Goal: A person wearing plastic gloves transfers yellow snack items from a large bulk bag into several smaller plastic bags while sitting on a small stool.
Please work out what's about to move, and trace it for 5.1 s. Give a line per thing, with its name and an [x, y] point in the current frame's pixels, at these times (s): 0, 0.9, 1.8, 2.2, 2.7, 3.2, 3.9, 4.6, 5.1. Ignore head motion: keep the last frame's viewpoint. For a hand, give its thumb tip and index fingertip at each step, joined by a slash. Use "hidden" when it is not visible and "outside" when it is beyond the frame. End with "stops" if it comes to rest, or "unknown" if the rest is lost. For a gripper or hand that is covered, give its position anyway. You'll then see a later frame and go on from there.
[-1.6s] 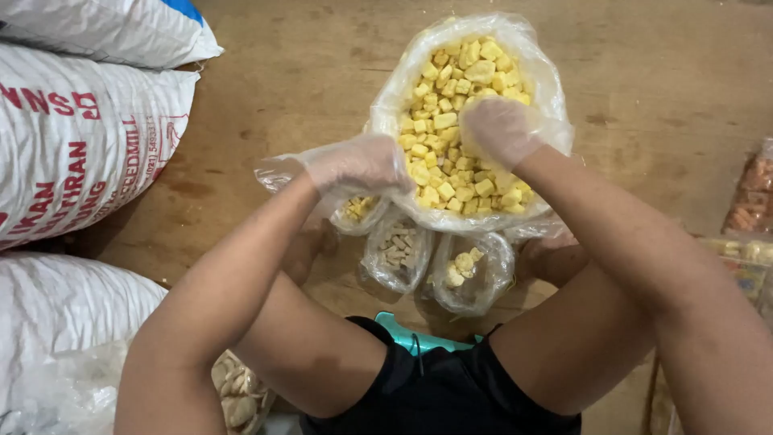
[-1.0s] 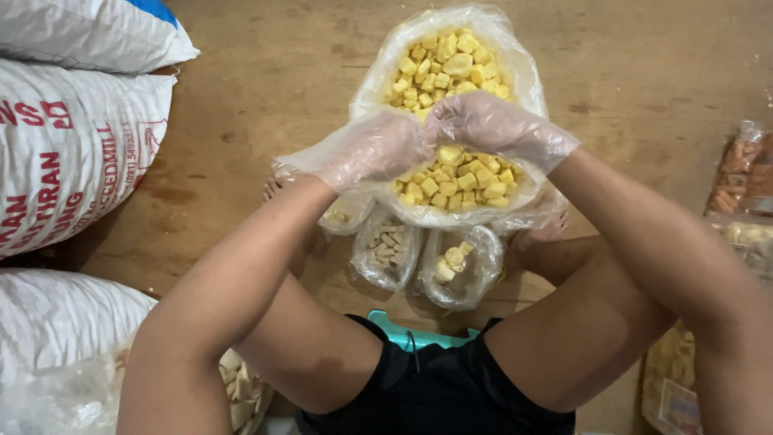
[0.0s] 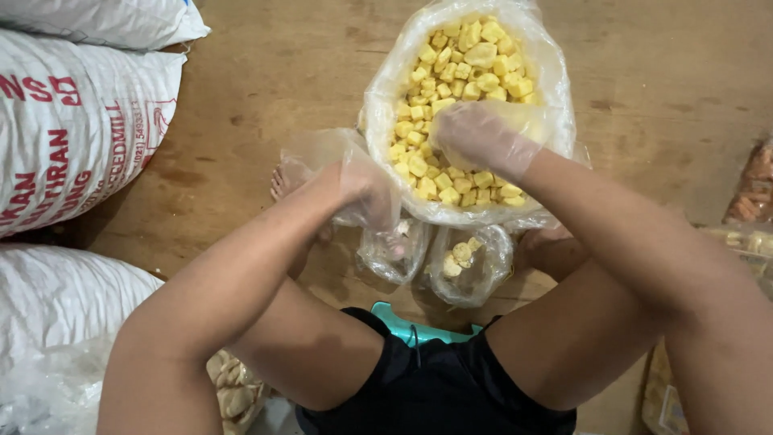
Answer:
left hand: [398, 231]/[384, 214] [396, 201]/[370, 189] [419, 176]/[396, 167] [424, 150]/[399, 144] [456, 142]/[427, 156] [414, 221]/[390, 211] [402, 131]/[405, 147] [432, 167]/[400, 163] [399, 212]/[377, 193]
right hand: [448, 136]/[457, 133] [440, 121]/[443, 133] [450, 133]/[457, 132] [445, 136]/[457, 135] [450, 147]/[450, 143] [450, 141]/[476, 144] [460, 121]/[464, 135] [440, 132]/[450, 147] [422, 186]/[405, 167]

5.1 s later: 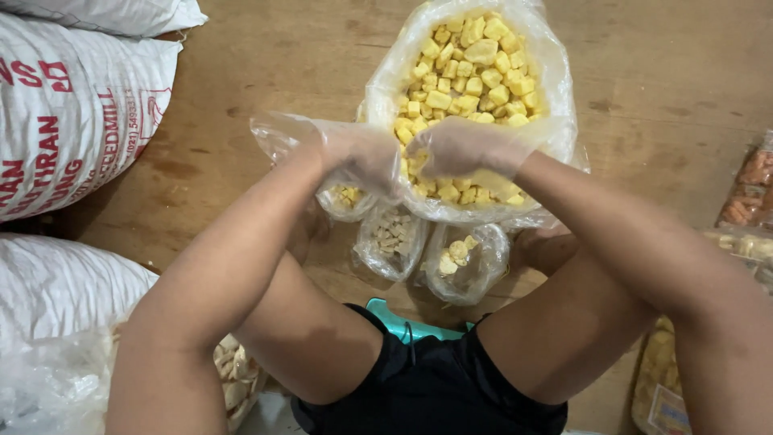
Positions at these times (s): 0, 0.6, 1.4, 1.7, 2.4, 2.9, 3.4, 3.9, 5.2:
small whitish snack piece: hidden hidden hidden hidden hidden hidden [448, 131] [414, 215] hidden
left hand: [398, 208]/[376, 188] [415, 171]/[398, 159] [405, 155]/[385, 145] [344, 172]/[337, 164] [375, 167]/[358, 157] [411, 157]/[384, 152] [447, 152]/[412, 148] [411, 221]/[389, 203] [435, 139]/[407, 142]
right hand: [422, 182]/[405, 163] [452, 176]/[453, 154] [472, 128]/[462, 138] [447, 117]/[451, 140] [440, 129]/[444, 128] [448, 143]/[459, 144] [446, 139]/[441, 135] [460, 147]/[468, 143] [445, 108]/[440, 131]

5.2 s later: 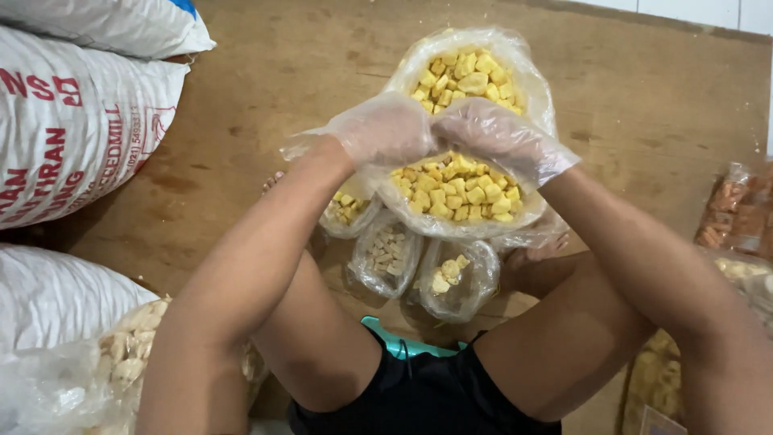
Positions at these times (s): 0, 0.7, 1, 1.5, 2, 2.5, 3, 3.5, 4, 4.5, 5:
left hand: [430, 161]/[403, 163] [395, 174]/[381, 165] [405, 172]/[392, 169] [418, 170]/[409, 170] [419, 166]/[410, 169] [415, 168]/[407, 171] [428, 166]/[417, 165] [438, 161]/[423, 160] [401, 233]/[397, 207] [411, 250]/[400, 220] [406, 202]/[396, 184]
right hand: [439, 133]/[434, 153] [450, 161]/[454, 157] [442, 146]/[455, 149] [436, 144]/[449, 153] [451, 154]/[452, 159] [447, 149]/[454, 153] [425, 156]/[433, 153] [450, 145]/[456, 144] [448, 166]/[446, 162] [438, 151]/[447, 157] [429, 154]/[439, 158]

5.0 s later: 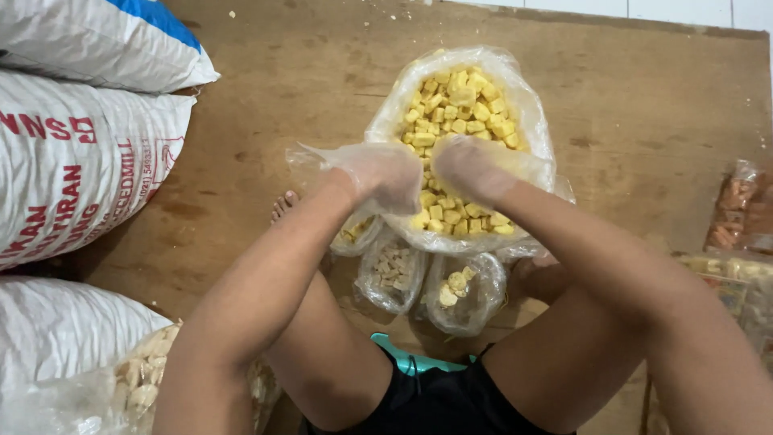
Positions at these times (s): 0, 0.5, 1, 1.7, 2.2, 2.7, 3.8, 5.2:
left hand: [408, 217]/[397, 199] [424, 186]/[411, 185] [456, 169]/[426, 176] [436, 233]/[413, 223] [421, 193]/[408, 190] [400, 189]/[416, 195] [407, 182]/[404, 180] [414, 188]/[407, 182]
right hand: [430, 168]/[440, 171] [444, 181]/[452, 180] [457, 160]/[451, 166] [482, 145]/[496, 156] [450, 169]/[460, 170] [439, 179]/[445, 183] [447, 175]/[450, 180] [439, 178]/[445, 173]

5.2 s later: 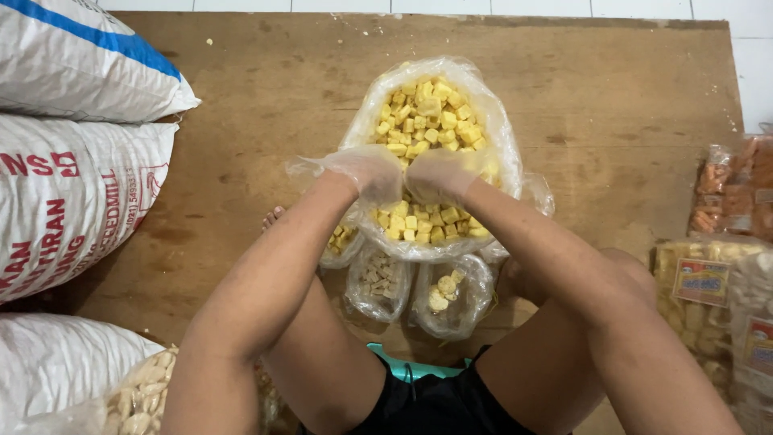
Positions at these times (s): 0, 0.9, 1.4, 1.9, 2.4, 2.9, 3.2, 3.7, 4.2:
flat yellow snack piece: hidden hidden hidden hidden hidden [428, 168] [476, 250] [453, 285] hidden
left hand: [387, 197]/[382, 192] [388, 153]/[382, 169] [360, 271]/[353, 247] [374, 195]/[370, 195] [376, 190]/[370, 192] [417, 182]/[404, 186] [464, 248]/[445, 245] [405, 188]/[406, 192] [443, 177]/[416, 193]
right hand: [412, 186]/[419, 180] [406, 142]/[409, 146] [426, 195]/[435, 192] [416, 191]/[420, 194] [419, 181]/[427, 179] [434, 163]/[432, 171] [460, 146]/[457, 159] [475, 186]/[469, 191] [438, 178]/[435, 164]

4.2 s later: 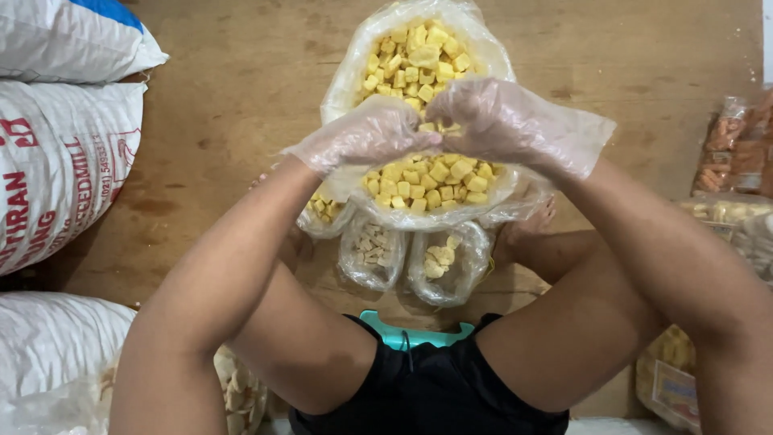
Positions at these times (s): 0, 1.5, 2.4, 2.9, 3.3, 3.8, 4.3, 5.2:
left hand: [437, 139]/[406, 158] [358, 154]/[351, 163] [449, 213]/[423, 215] [360, 152]/[350, 154] [359, 157]/[352, 161] [356, 159]/[349, 164] [354, 158]/[346, 167] [461, 196]/[423, 207]
right hand: [431, 140]/[427, 124] [416, 126]/[421, 131] [419, 125]/[423, 134] [411, 158]/[416, 162] [413, 156]/[417, 157] [416, 149]/[422, 154] [424, 156]/[427, 165] [439, 102]/[446, 116]

